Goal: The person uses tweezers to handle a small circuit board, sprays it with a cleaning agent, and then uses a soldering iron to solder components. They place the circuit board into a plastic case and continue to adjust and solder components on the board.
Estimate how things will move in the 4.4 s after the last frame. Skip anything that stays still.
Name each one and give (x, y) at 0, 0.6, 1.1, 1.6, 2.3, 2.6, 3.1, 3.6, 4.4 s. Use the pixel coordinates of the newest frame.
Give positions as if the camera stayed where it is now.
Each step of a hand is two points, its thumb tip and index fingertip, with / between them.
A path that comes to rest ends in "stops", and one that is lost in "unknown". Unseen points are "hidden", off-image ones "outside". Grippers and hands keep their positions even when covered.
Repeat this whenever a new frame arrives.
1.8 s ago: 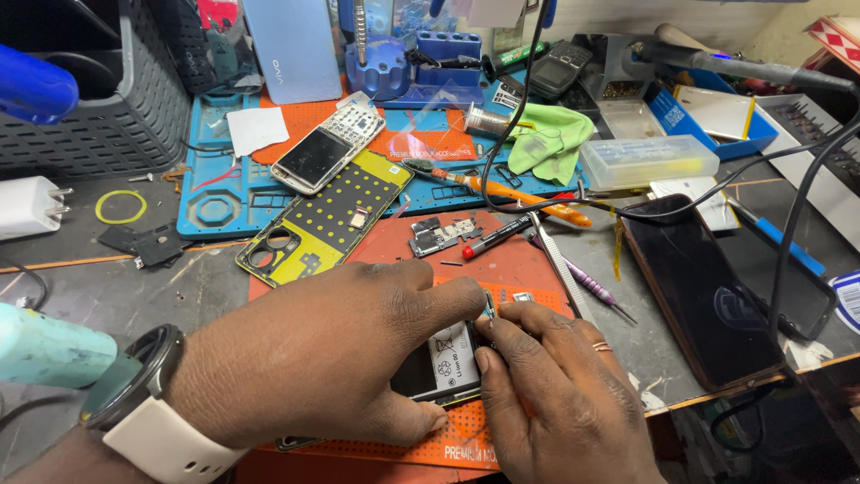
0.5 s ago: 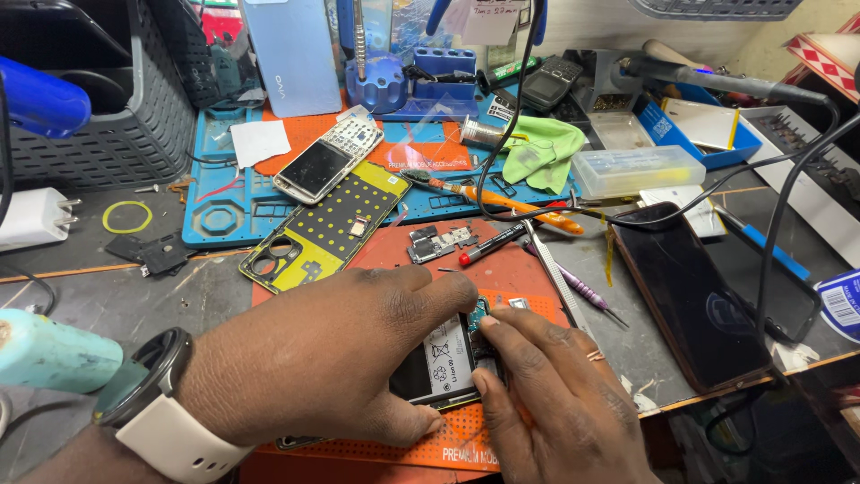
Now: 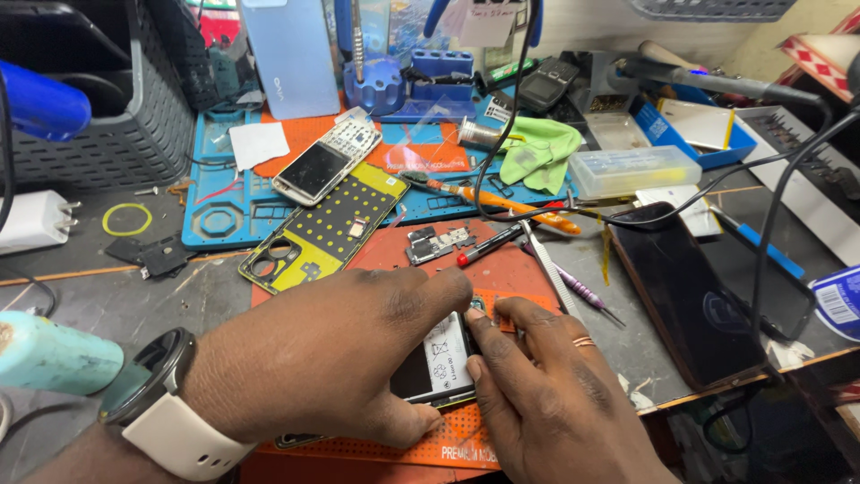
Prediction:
opened smartphone with exposed battery: (414, 371) (413, 380) (415, 388) (414, 389) (415, 377) stops
small teal circuit board: (478, 309) (480, 330) (491, 341) (490, 348) (491, 324) stops
left hand: (430, 423)/(445, 316) (423, 425)/(446, 321) (418, 430)/(475, 299) (410, 427)/(456, 317) (420, 429)/(451, 312) (423, 429)/(451, 314) (425, 428)/(449, 320) (427, 427)/(446, 320) (426, 421)/(442, 310)
right hand: (478, 371)/(478, 318) (493, 344)/(493, 326) (488, 330)/(489, 295) (479, 322)/(471, 288) (490, 346)/(467, 282) (489, 347)/(464, 283) (480, 358)/(455, 284) (496, 364)/(462, 274) (495, 368)/(491, 260)

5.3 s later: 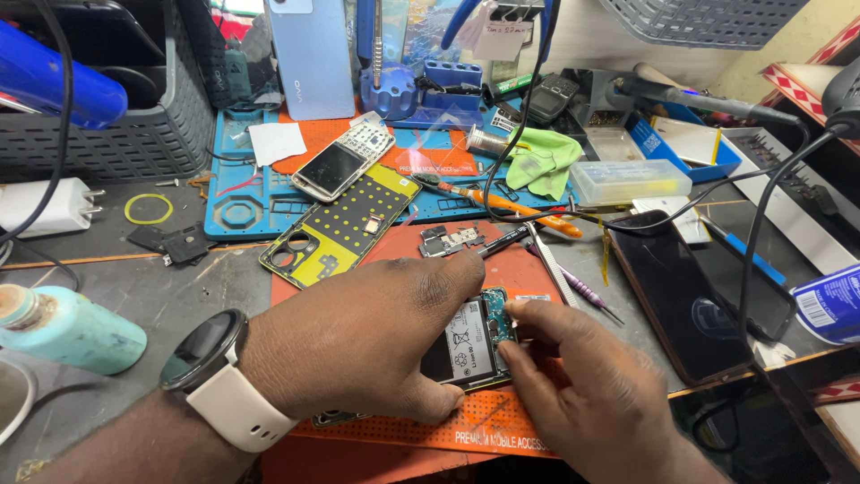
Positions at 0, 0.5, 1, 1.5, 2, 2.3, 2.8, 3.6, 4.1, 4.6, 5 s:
small teal circuit board: (499, 317) (496, 318) (530, 320) (529, 472) (527, 471) (527, 472) (545, 423) (498, 318) stops
left hand: (446, 399)/(457, 296) (450, 404)/(457, 297) (450, 399)/(455, 296) (448, 402)/(455, 294) (446, 401)/(454, 298) (446, 403)/(454, 298) (447, 403)/(452, 302) (446, 407)/(454, 297) (450, 406)/(457, 297) (453, 407)/(463, 298) (452, 403)/(482, 312)
right hand: (508, 349)/(522, 307) (504, 352)/(517, 322) (548, 353)/(585, 308) (546, 452)/(507, 375) (534, 449)/(508, 356) (534, 449)/(505, 358) (559, 412)/(551, 372) (513, 372)/(513, 351) (515, 359)/(519, 337) (510, 351)/(531, 292) (510, 348)/(526, 298)

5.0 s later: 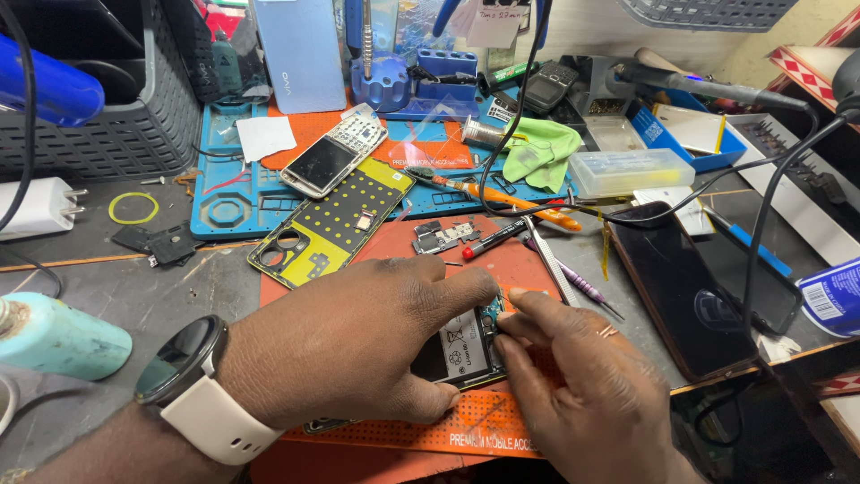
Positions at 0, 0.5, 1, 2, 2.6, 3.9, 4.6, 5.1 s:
opened smartphone with exposed battery: (429, 359) (428, 356) (426, 361) (428, 365) (430, 369) (433, 367) (449, 356) (453, 338)
small teal circuit board: (492, 315) (492, 314) (489, 322) (498, 310) (501, 325) (503, 324) (528, 288) (535, 275)
left hand: (446, 401)/(477, 307) (446, 403)/(479, 303) (444, 405)/(482, 306) (448, 414)/(485, 302) (450, 426)/(499, 304) (454, 424)/(494, 311) (478, 331)/(490, 231) (479, 331)/(486, 235)
right hand: (505, 343)/(522, 292) (509, 321)/(522, 254) (503, 308)/(506, 260) (495, 309)/(498, 267) (503, 308)/(497, 269) (507, 307)/(505, 274) (511, 314)/(478, 284) (530, 287)/(480, 272)

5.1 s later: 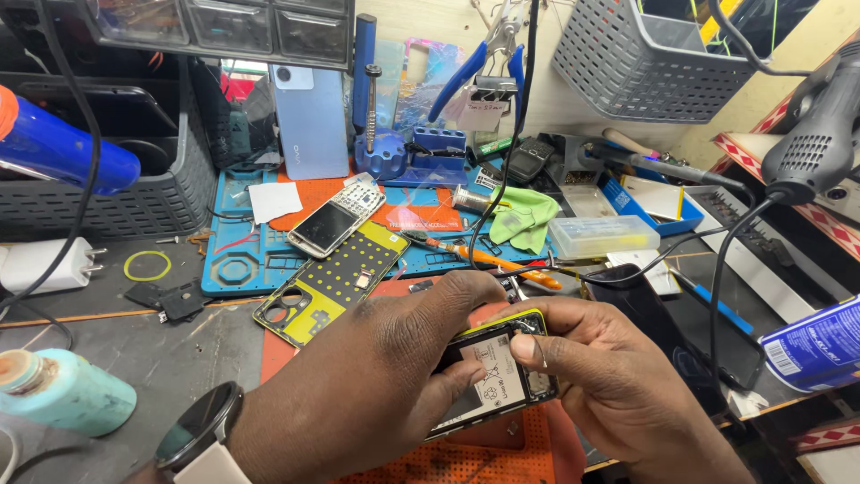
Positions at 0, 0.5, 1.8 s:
opened smartphone with exposed battery: (460, 389) (460, 390) (421, 414)
small teal circuit board: (529, 332) (528, 333) (483, 350)
left hand: (484, 382)/(488, 297) (477, 381)/(489, 298) (478, 355)/(448, 335)
right hand: (525, 342)/(481, 328) (525, 342)/(484, 327) (495, 369)/(464, 367)

